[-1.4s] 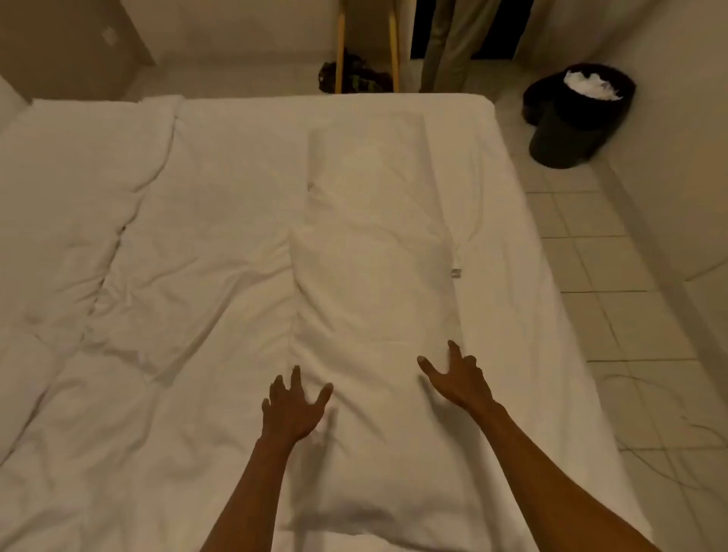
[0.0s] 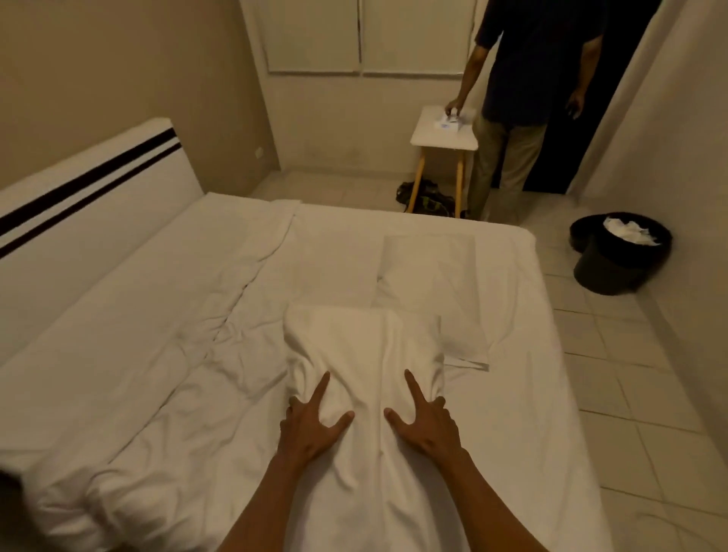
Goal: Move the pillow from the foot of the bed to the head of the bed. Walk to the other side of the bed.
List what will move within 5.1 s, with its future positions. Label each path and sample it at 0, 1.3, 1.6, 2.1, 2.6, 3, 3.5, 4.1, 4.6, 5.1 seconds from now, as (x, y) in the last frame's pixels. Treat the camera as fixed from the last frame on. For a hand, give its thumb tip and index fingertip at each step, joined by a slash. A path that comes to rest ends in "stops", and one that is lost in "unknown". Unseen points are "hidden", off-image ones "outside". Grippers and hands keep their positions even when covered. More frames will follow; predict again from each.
white pillow: (370, 432) (77, 479) (73, 437) (66, 376) (56, 334) (68, 343) (68, 343) (68, 343) hidden hidden
left hand: (356, 411)/(325, 370) outside outside outside outside outside outside (56, 434)/(96, 379) (239, 491)/(272, 418) outside/(558, 544)
right hand: (384, 408)/(410, 369) (17, 458)/(72, 405) (11, 406)/(63, 366) outside/(49, 318) outside/(26, 283) outside/(40, 307) (10, 350)/(59, 333) (95, 477)/(159, 469) outside outside

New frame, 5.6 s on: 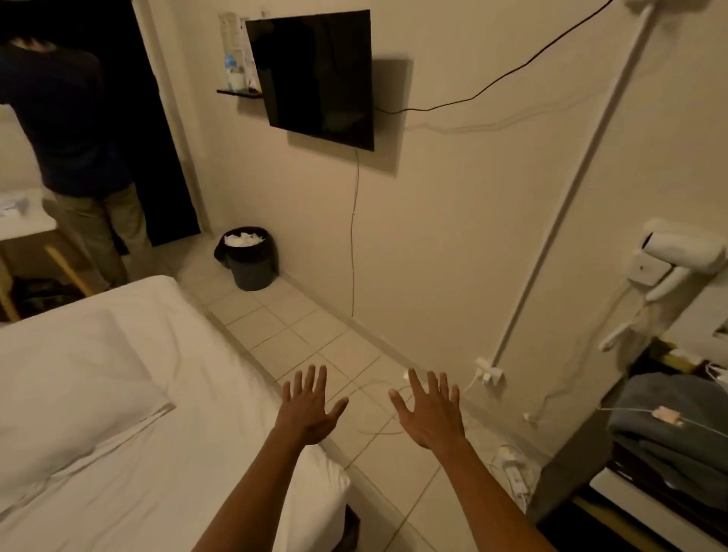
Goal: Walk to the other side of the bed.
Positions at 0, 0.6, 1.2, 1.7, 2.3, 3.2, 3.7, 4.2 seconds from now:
left hand: (349, 394)/(320, 363) (392, 294)/(370, 279) (341, 255)/(315, 256) (265, 239)/(242, 237) (207, 218)/(184, 221) (113, 197)/(92, 212) (71, 216)/(52, 225) (32, 214)/(23, 247)
right hand: (396, 391)/(414, 367) (431, 287)/(437, 283) (361, 252)/(362, 246) (297, 226)/(298, 222) (221, 202)/(221, 205) (125, 197)/(122, 197) (67, 201)/(55, 204) (17, 225)/outside

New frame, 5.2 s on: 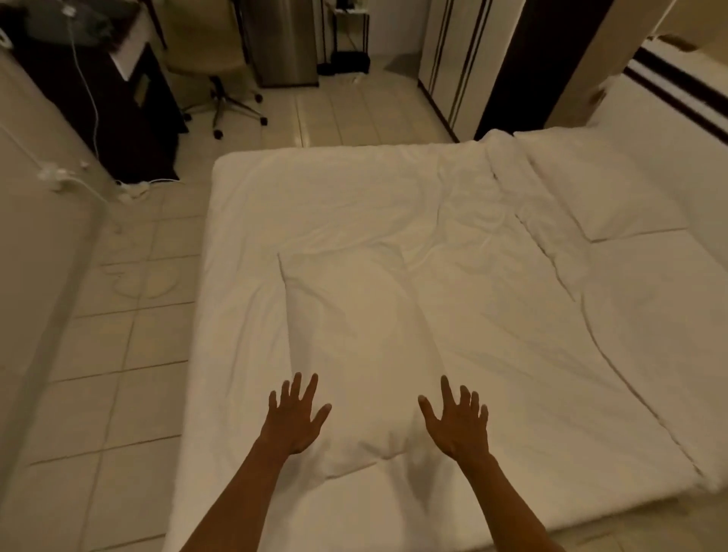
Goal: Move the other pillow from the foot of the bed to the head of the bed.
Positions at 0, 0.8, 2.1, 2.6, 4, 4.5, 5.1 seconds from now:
white pillow: (358, 353) (367, 330) (556, 447) outside outside outside outside
left hand: (334, 398)/(311, 371) (340, 338)/(304, 322) (555, 400)/(515, 362) outside/(726, 390) outside outside outside
right hand: (423, 397)/(446, 377) (383, 329)/(408, 303) (595, 420)/(627, 404) outside outside outside outside

